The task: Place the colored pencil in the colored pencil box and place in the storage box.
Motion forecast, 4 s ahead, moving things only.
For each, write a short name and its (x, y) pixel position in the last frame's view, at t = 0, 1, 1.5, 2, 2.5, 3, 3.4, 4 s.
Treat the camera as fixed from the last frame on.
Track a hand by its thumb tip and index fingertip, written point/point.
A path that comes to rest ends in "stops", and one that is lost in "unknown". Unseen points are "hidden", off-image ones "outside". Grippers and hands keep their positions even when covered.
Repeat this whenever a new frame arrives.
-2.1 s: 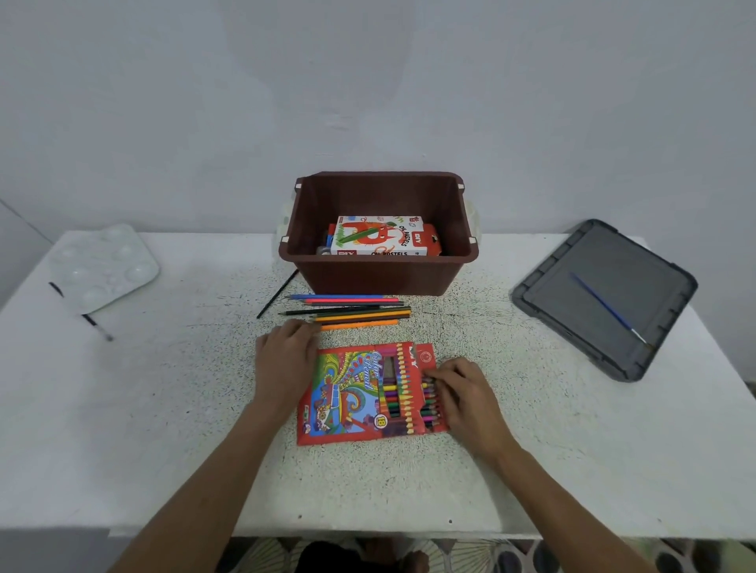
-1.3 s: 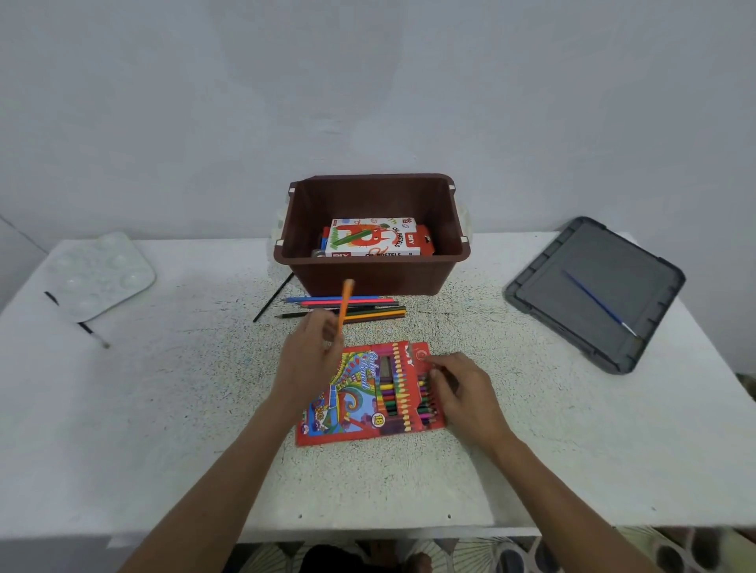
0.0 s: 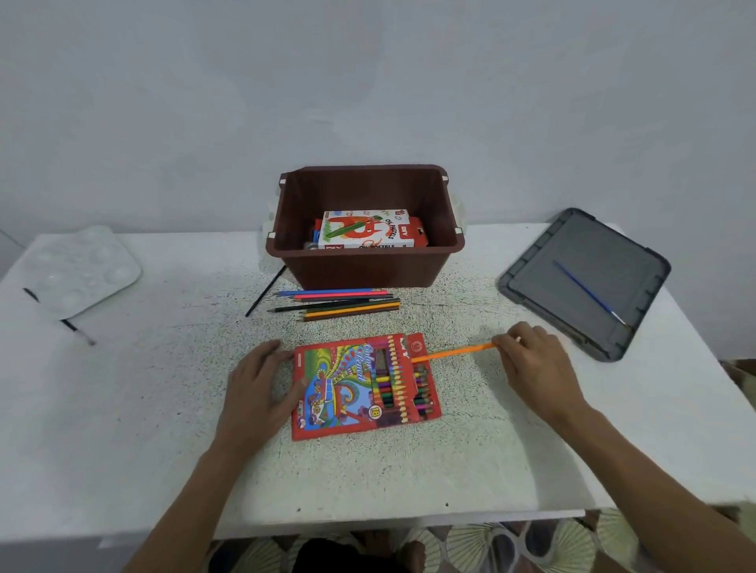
brown colored pencil: (350, 313) (350, 313) (350, 321) (349, 306) (337, 330) (468, 339) (432, 354) hidden
left hand: (303, 381)/(290, 355) (311, 337)/(307, 321) (311, 334)/(308, 325) (330, 332)/(328, 325) (382, 351)/(381, 346) (334, 378)/(320, 348) (335, 380)/(319, 349) (313, 340)/(309, 326)
right hand: (505, 351)/(500, 342) (429, 369)/(420, 356) (428, 369)/(420, 356) (429, 360)/(420, 345) (393, 352)/(387, 338) (523, 347)/(516, 331) (476, 364)/(469, 340) (426, 389)/(416, 355)

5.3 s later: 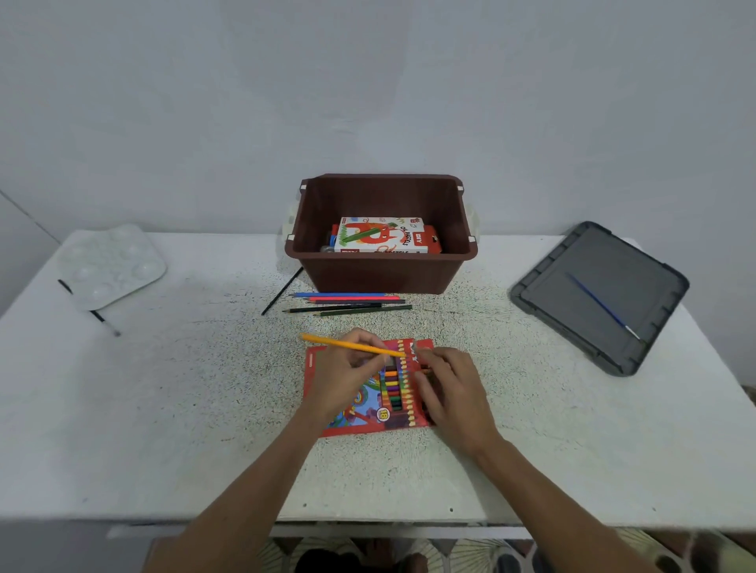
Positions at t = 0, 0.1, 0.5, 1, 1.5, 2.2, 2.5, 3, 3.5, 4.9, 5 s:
yellow colored pencil: (352, 345) (357, 347) (363, 354) (472, 353) (427, 363) hidden hidden hidden hidden hidden hidden
dark green colored pencil: (364, 311) (364, 311) (364, 311) (364, 311) (364, 311) (364, 311) (358, 323) (335, 303) (390, 353) hidden hidden
left hand: (389, 360)/(382, 352) (395, 362)/(388, 355) (394, 370)/(390, 361) (350, 375)/(331, 339) (351, 373)/(330, 341) (332, 335)/(336, 313) (328, 328)/(331, 321) (354, 324)/(350, 318) (419, 367)/(416, 356) (332, 361)/(321, 337) (322, 343)/(317, 329)
right hand: (419, 372)/(420, 351) (416, 372)/(415, 352) (418, 374)/(415, 364) (534, 357)/(529, 346) (443, 381)/(444, 362) (430, 386)/(430, 356) (429, 389)/(432, 357) (440, 370)/(444, 345) (439, 377)/(445, 354) (431, 375)/(426, 349) (430, 370)/(428, 349)

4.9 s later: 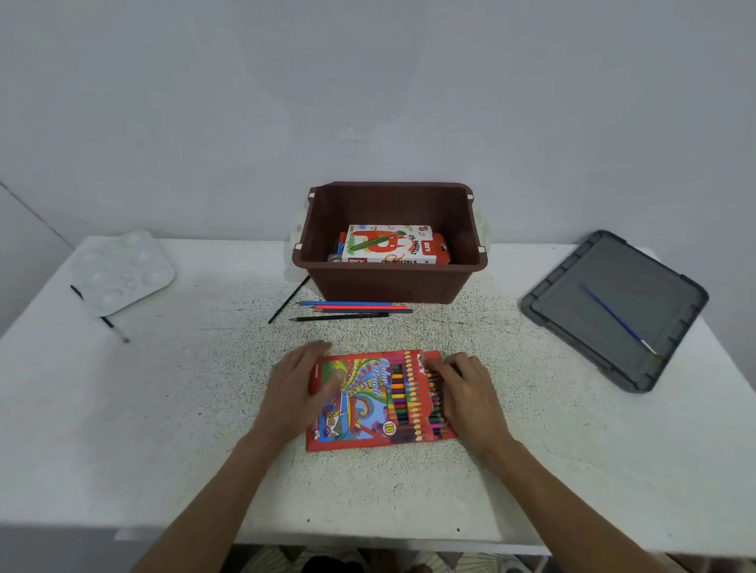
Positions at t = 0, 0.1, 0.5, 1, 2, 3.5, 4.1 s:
black colored pencil: (340, 317) (340, 317) (342, 333) (347, 310) (473, 355) hidden hidden
gray colored pencil: (364, 311) (364, 311) (364, 311) (364, 311) (364, 311) (364, 311) (363, 333)
left hand: (338, 371)/(328, 346) (329, 353)/(324, 338) (316, 340)/(318, 329) (363, 331)/(360, 327) (365, 384)/(354, 352) (342, 331)/(347, 305) (327, 349)/(339, 332)
right hand: (439, 387)/(434, 360) (439, 382)/(436, 360) (440, 379)/(437, 361) (438, 376)/(434, 361) (530, 361)/(521, 346) (431, 389)/(429, 355) (431, 384)/(429, 355)

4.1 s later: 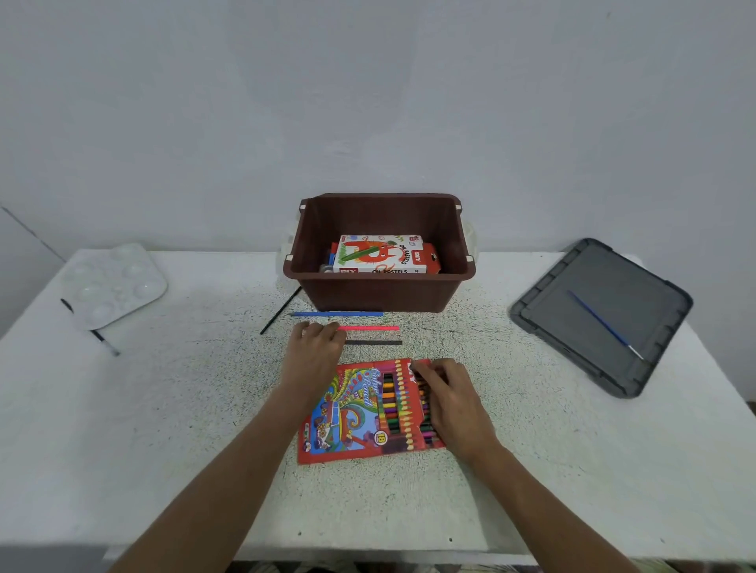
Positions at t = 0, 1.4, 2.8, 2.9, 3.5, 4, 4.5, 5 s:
gray colored pencil: (353, 343) (430, 355) hidden hidden hidden hidden hidden hidden
pink colored pencil: (353, 328) (353, 328) (353, 328) (353, 328) (350, 346) (337, 330) (356, 360) (463, 360)
left hand: (318, 360)/(330, 342) (350, 392)/(338, 355) (341, 387)/(326, 358) (336, 368)/(325, 353) (321, 356)/(335, 343) (352, 340)/(347, 336) (368, 366)/(365, 361) (346, 395)/(334, 366)
right hand: (422, 392)/(420, 364) (466, 370)/(468, 365) (432, 383)/(425, 363) (432, 385)/(426, 361) (432, 381)/(428, 352) (431, 369)/(423, 359) (414, 368)/(412, 361) (524, 364)/(518, 350)

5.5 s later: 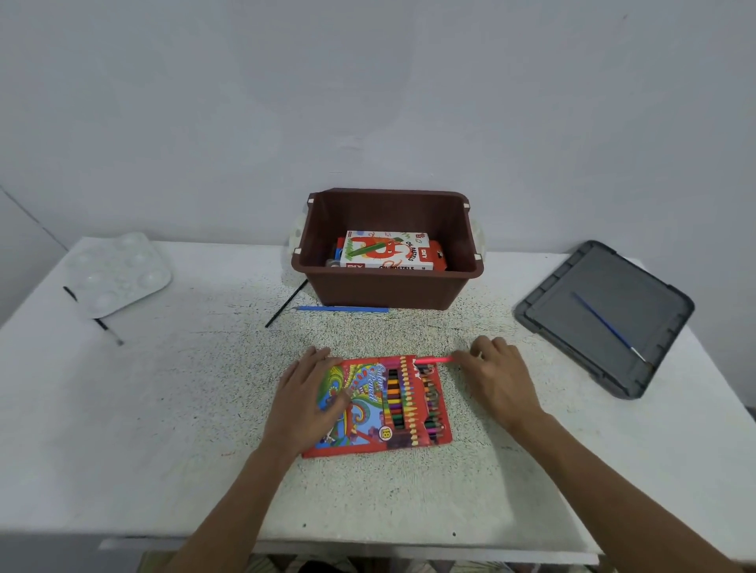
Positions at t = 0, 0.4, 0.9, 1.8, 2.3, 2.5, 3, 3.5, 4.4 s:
blue colored pencil: (340, 308) (340, 308) (340, 308) (354, 330) (336, 327) (346, 345) (395, 357) (464, 356) hidden
left hand: (348, 390)/(338, 358) (347, 392)/(339, 360) (331, 352)/(326, 343) (332, 335)/(332, 328) (357, 337)/(356, 337) (370, 354)/(369, 355) (363, 378)/(356, 356) (354, 392)/(349, 357) (357, 400)/(349, 359)
right hand: (461, 370)/(455, 356) (414, 382)/(419, 363) (434, 380)/(429, 365) (432, 379)/(426, 365) (420, 365)/(420, 353) (404, 363)/(407, 343) (446, 369)/(446, 357) (522, 368)/(515, 349) (437, 375)/(426, 357)

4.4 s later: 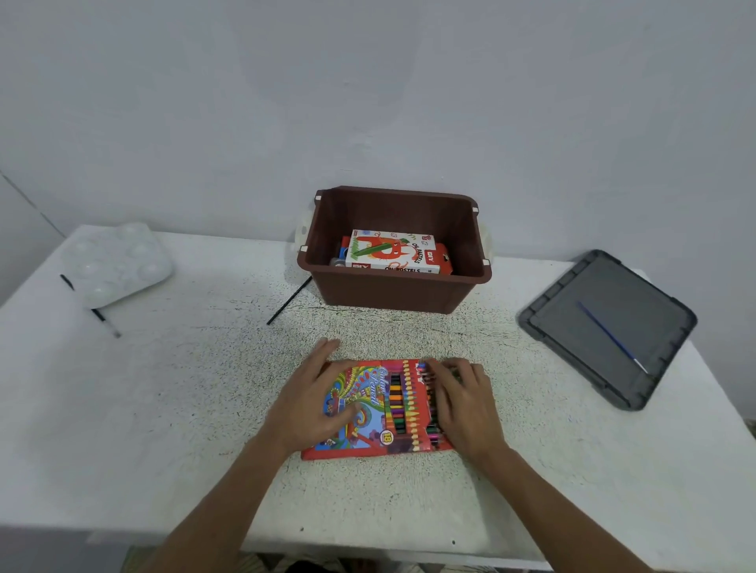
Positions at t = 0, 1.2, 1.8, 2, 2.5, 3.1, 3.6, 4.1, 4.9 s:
left hand: (361, 402)/(353, 359) (368, 430)/(377, 384) (373, 462)/(380, 403) (373, 456)/(380, 400) (370, 456)/(371, 402) (370, 450)/(372, 397) stops
right hand: (442, 379)/(432, 360) (404, 409)/(437, 352) (405, 417)/(439, 355) (396, 414)/(436, 357) (402, 426)/(441, 362) (390, 436)/(436, 374) (390, 458)/(439, 395) (396, 435)/(439, 374) (394, 386)/(424, 355)

